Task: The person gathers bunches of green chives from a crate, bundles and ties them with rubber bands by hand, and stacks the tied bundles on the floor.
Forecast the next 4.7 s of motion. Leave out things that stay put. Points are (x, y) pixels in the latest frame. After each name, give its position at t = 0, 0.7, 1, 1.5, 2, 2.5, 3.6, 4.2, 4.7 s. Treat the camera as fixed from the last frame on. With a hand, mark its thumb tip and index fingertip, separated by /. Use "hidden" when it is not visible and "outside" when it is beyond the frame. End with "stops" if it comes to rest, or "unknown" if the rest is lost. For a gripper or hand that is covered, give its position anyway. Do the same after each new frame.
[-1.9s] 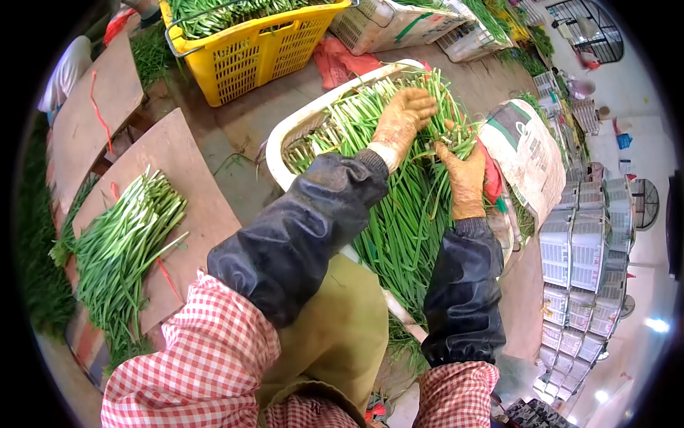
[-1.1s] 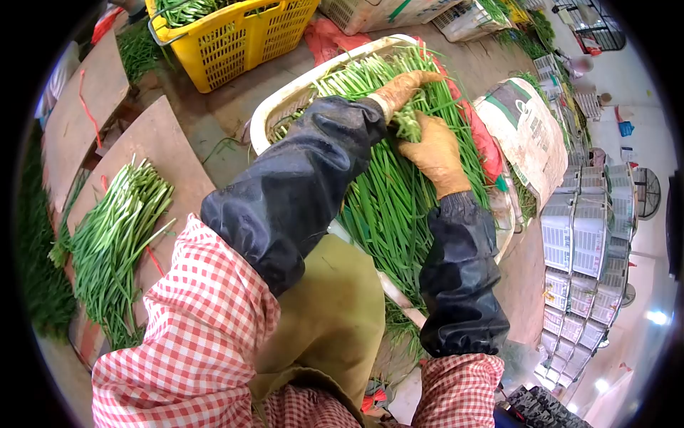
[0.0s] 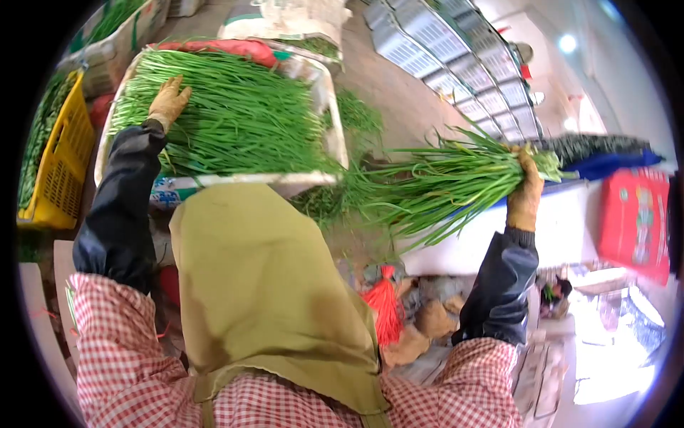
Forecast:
bunch of green chives: (462, 180) (419, 216) (396, 204) (404, 220) (379, 257) (374, 223) (351, 268) (297, 286) (297, 290)
left hand: (189, 89)/(180, 76) (451, 209)/(447, 174) (428, 167)/(417, 145) (424, 180)/(416, 173) (385, 269)/(368, 269) (396, 236)/(400, 248) (331, 326)/(321, 329) (258, 361)/(256, 372) (258, 362)/(255, 378)
right hand: (523, 154)/(517, 149) (466, 150)/(447, 136) (416, 186)/(379, 181) (391, 275)/(386, 275) (409, 256)/(410, 256) (385, 263)/(389, 259) (361, 223)/(364, 221) (393, 222)/(393, 226) (366, 242)/(348, 247)

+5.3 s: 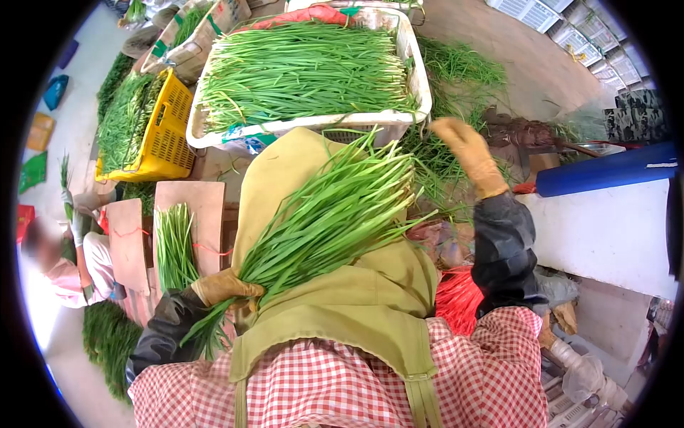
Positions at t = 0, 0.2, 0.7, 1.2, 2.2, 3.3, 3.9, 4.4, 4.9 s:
bunch of green chives: (321, 223) (322, 227) (346, 202) (385, 197) (342, 224) (336, 224) (346, 214) (411, 202) (423, 229)
left hand: (261, 291)/(261, 296) (268, 297)/(269, 293) (293, 223)/(284, 206) (291, 194)/(363, 182) (249, 273)/(285, 253) (255, 275)/(286, 249) (249, 261)/(282, 237) (364, 199)/(423, 153) (307, 279)/(317, 249)
right hand: (437, 129)/(440, 128) (371, 169)/(379, 165) (466, 220)/(469, 220) (495, 196)/(452, 170) (477, 179)/(480, 180) (416, 137)/(421, 142) (457, 229)/(444, 224) (499, 249)/(488, 249) (481, 212)/(468, 198)

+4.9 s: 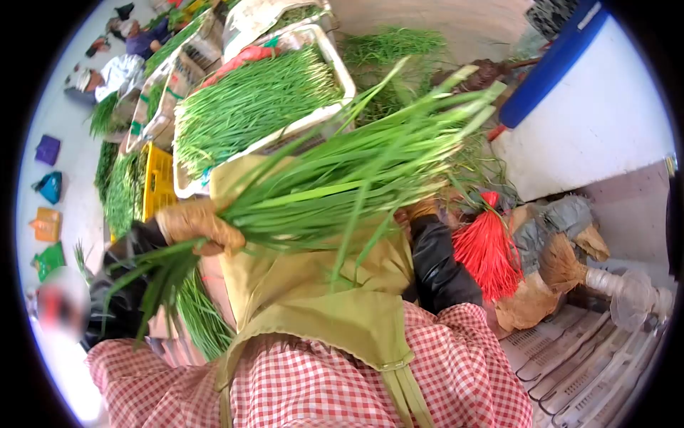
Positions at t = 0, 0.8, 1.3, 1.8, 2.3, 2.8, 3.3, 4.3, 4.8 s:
bunch of green chives: (337, 182) (276, 215) (266, 207) (275, 212) (270, 215) stops
left hand: (236, 245)/(253, 227) (220, 265)/(236, 249) (218, 263)/(230, 241) (231, 275)/(241, 262) (231, 274)/(239, 257) (230, 271)/(237, 262) (228, 271)/(237, 261) (231, 276)/(242, 262) (230, 278)/(238, 262)
right hand: (428, 158)/(405, 149) (362, 159)/(359, 158) (318, 146)/(321, 152) (405, 143)/(406, 150) (306, 154)/(314, 148) (341, 128)/(353, 131) (319, 162)/(325, 160) (301, 148)/(305, 141) (368, 111)/(385, 117)

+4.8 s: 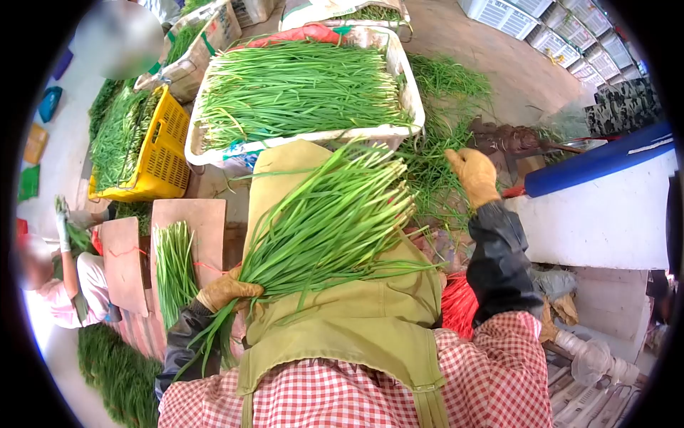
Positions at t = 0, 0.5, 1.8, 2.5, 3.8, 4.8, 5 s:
bunch of green chives: (321, 227) (321, 227) (323, 224) (319, 230) (338, 241) (349, 225) (345, 238)
left hand: (263, 289)/(268, 269) (269, 293)/(271, 274) (272, 290)/(273, 271) (269, 304)/(270, 294) (207, 202)/(198, 164) (329, 170)/(370, 191) (325, 178)/(369, 206)
right hand: (445, 154)/(453, 163) (448, 149)/(437, 160) (400, 191)/(399, 207) (450, 189)/(449, 191) (436, 137)/(407, 116) (399, 195)/(408, 182) (392, 210)/(399, 199)

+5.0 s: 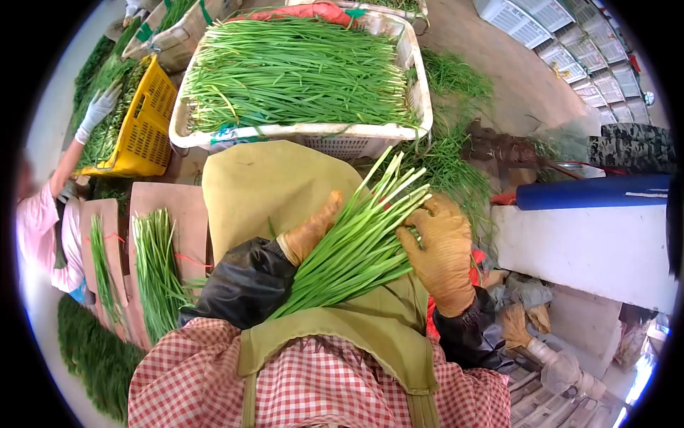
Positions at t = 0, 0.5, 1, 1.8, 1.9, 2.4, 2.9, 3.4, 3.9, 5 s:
bunch of green chives: (347, 251) (362, 247) (360, 259) (386, 257) (383, 251) (354, 257) (355, 245) (351, 245) (360, 255) (364, 254)
left hand: (333, 187)/(373, 216) (329, 197)/(365, 224) (353, 267)/(373, 260) (383, 264)/(371, 240) (373, 283)/(359, 214) (349, 280)/(362, 257) (335, 255)/(364, 245) (330, 255)/(357, 251) (343, 254)/(378, 255) (338, 237)/(374, 246)
right hand: (402, 230)/(410, 219) (481, 184)/(488, 174) (500, 179)/(499, 179) (444, 214)/(414, 189) (436, 204)/(406, 183) (444, 174)/(423, 164) (459, 162)/(438, 143) (441, 186)/(442, 188) (424, 185)/(415, 175) (500, 167)/(480, 146)

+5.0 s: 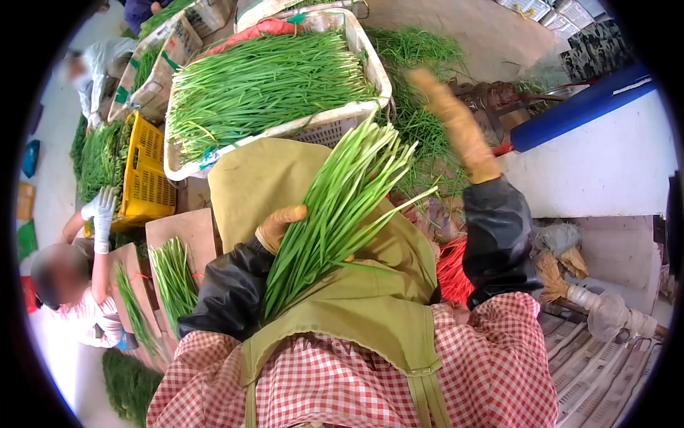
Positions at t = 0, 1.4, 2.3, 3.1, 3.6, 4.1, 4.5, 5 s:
bunch of green chives: (331, 219) (318, 206) (286, 207) (301, 224) (354, 110) (283, 57) (308, 81) (315, 94)
left hand: (298, 207)/(343, 211) (300, 130)/(369, 160) (299, 196)/(324, 168) (311, 198)/(334, 192) (302, 208)/(318, 191) (266, 101)/(297, 73) (327, 113)/(346, 109) (349, 129)/(359, 131)
right hand: (441, 94)/(422, 86) (434, 98)/(381, 97) (378, 58)/(341, 65) (319, 123)/(315, 104) outside (282, 141)/(262, 118) (379, 98)/(362, 103) (327, 108)/(342, 113)

